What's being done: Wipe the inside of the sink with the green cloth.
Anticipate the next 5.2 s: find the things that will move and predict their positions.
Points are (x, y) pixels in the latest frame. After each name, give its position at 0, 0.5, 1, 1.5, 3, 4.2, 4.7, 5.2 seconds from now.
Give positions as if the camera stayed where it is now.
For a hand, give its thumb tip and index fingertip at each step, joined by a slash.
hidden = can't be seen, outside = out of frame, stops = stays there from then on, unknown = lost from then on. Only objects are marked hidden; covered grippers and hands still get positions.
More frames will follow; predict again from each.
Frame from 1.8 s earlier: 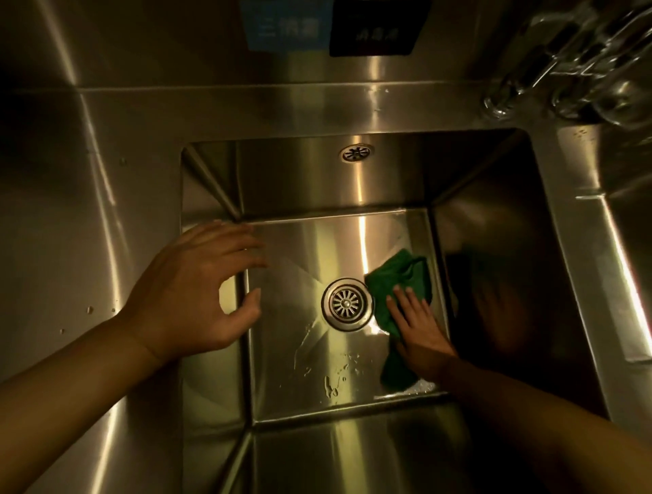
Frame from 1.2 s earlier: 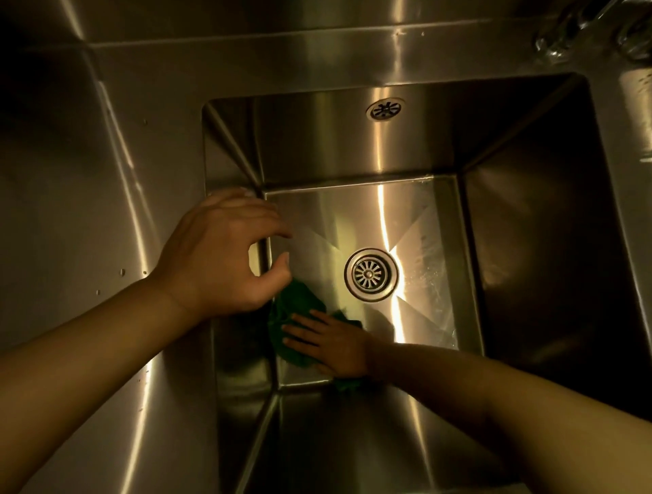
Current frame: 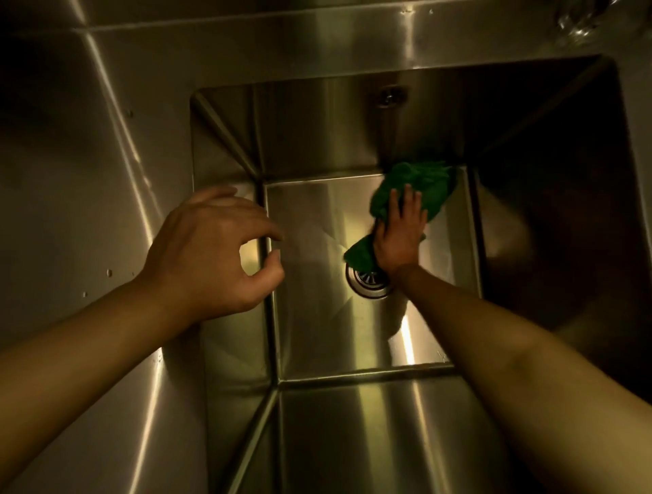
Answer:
green cloth: (404, 206) (317, 303) (432, 252) (329, 211) outside outside outside outside
left hand: (279, 253)/(279, 238) (282, 255)/(281, 243) (279, 256)/(274, 245) (279, 252)/(277, 244) outside/(417, 454) outside outside outside
right hand: (380, 222)/(394, 194) (330, 340)/(307, 312) (433, 277)/(431, 239) (312, 234)/(317, 200) outside outside outside outside

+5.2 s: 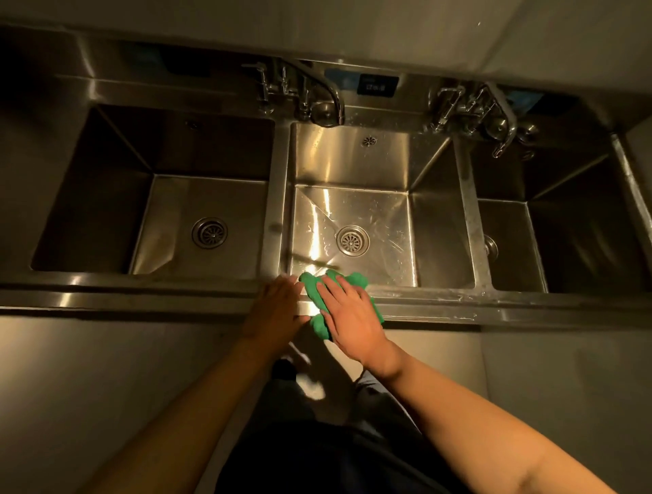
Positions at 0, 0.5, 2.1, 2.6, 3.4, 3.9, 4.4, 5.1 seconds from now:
green cloth: (335, 297) (435, 294) (463, 191) (466, 197) (471, 208) (472, 210) (412, 118) (365, 113)
left hand: (308, 314)/(302, 278) (408, 316)/(399, 278) (453, 245)/(439, 223) (482, 244)/(455, 212) (430, 258)/(419, 238) (366, 223)/(358, 203) (336, 176)/(326, 158) (319, 194)/(311, 171)
right hand: (325, 311)/(321, 284) (433, 310)/(425, 287) (462, 206)/(465, 184) unknown

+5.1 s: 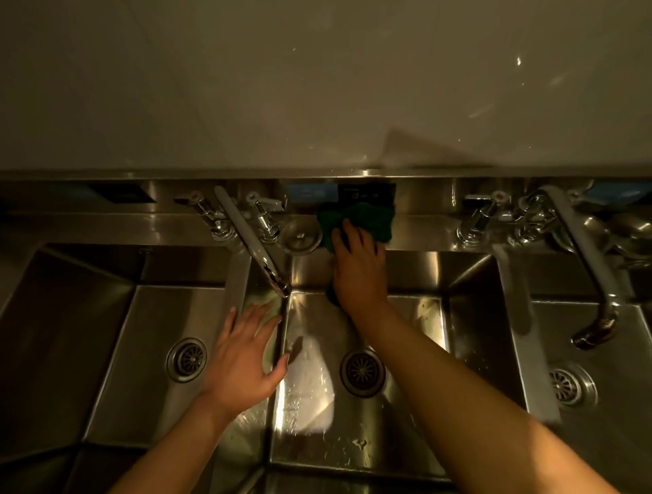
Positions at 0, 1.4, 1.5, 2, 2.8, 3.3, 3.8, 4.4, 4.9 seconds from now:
green cloth: (354, 227) (276, 331) (261, 343) (276, 332) (246, 352) (270, 347) (247, 429) outside (296, 475)
left hand: (287, 356)/(279, 317) (234, 348)/(233, 312) (235, 347)/(234, 312) (234, 349)/(233, 312) (225, 345)/(232, 314) (225, 346)/(233, 314) (225, 347)/(232, 314) (239, 488)/(253, 444) (249, 483)/(256, 453)
right hand: (343, 267)/(340, 234) (286, 304)/(289, 301) (264, 307)/(264, 305) (275, 313)/(280, 302) (244, 344)/(250, 321) (270, 326)/(275, 313) (243, 413)/(251, 397) outside (273, 491)/(269, 475)

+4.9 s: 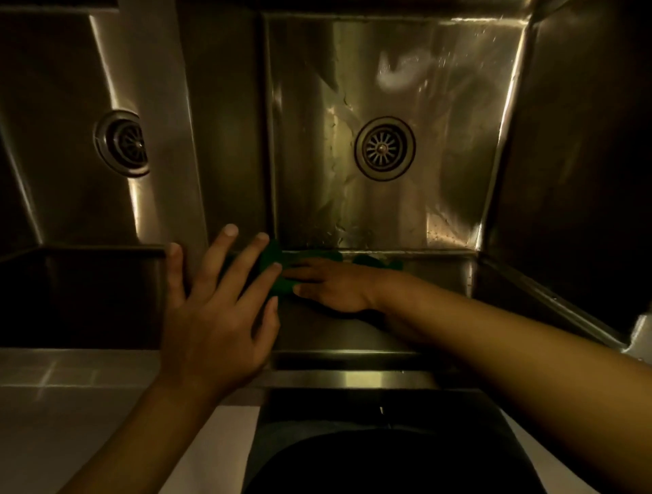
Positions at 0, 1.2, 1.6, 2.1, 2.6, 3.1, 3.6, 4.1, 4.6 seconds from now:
green cloth: (316, 267) (397, 289) (392, 271) (486, 297) (536, 225) (587, 38) (582, 213) (537, 142) outside
left hand: (270, 293)/(270, 259) (330, 300)/(328, 270) (351, 303)/(334, 286) (453, 322)/(414, 315) (524, 333)/(459, 302) (528, 330)/(466, 306) (529, 329)/(465, 303) (503, 311)/(460, 294) (392, 158)/(381, 135)
right hand: (294, 285)/(283, 268) (370, 316)/(355, 288) (382, 287)/(368, 271) (489, 321)/(465, 292) (522, 277)/(507, 257) (565, 106)/(549, 81) (549, 276)/(538, 245) (520, 181)/(501, 167) (452, 13)/(383, 6)

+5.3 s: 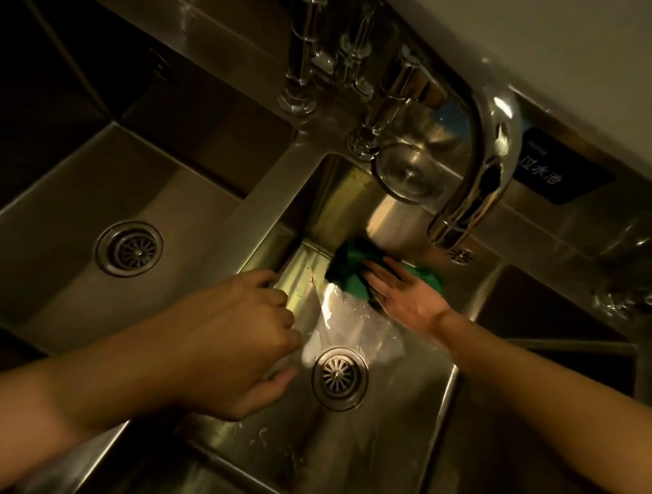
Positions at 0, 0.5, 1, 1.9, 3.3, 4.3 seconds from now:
green cloth: (377, 273) (475, 311) (435, 259) (331, 272) (291, 414) (282, 417)
left hand: (299, 367)/(268, 355) (302, 379)/(276, 355) (295, 381)/(271, 351) (295, 369)/(267, 349) (290, 369)/(255, 358) (287, 377)/(273, 361)
right hand: (386, 289)/(366, 271) (488, 336)/(453, 308) (448, 287)/(414, 252) (336, 296)/(336, 263) (278, 460)/(271, 413) (265, 475)/(262, 414)

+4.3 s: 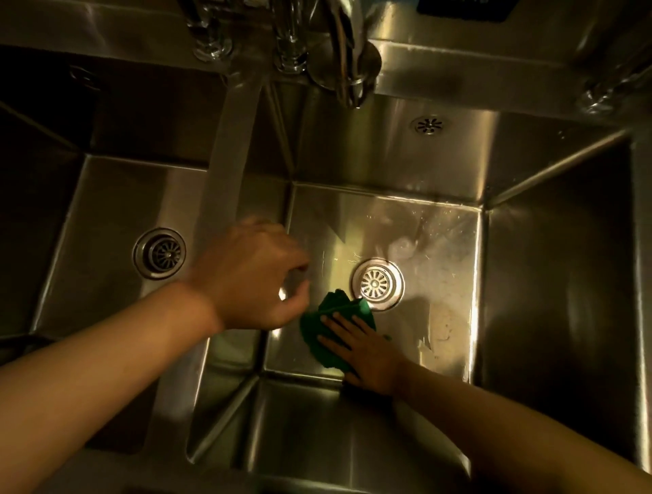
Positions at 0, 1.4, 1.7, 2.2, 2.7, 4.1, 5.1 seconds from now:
green cloth: (339, 330) (319, 245) (314, 323) (439, 320) (452, 235) (346, 344) (381, 338)
left hand: (309, 283)/(296, 279) (288, 319)/(297, 280) (284, 322)/(294, 285) (289, 312)/(301, 278) (285, 314)/(296, 281) (281, 315)/(284, 286) (284, 311)/(284, 287)
right hand: (344, 373)/(322, 333) (299, 281)/(301, 241) (315, 363)/(297, 325) (421, 346)/(429, 303) (427, 244)/(449, 218) (358, 354)/(348, 340) (385, 375)/(360, 348)

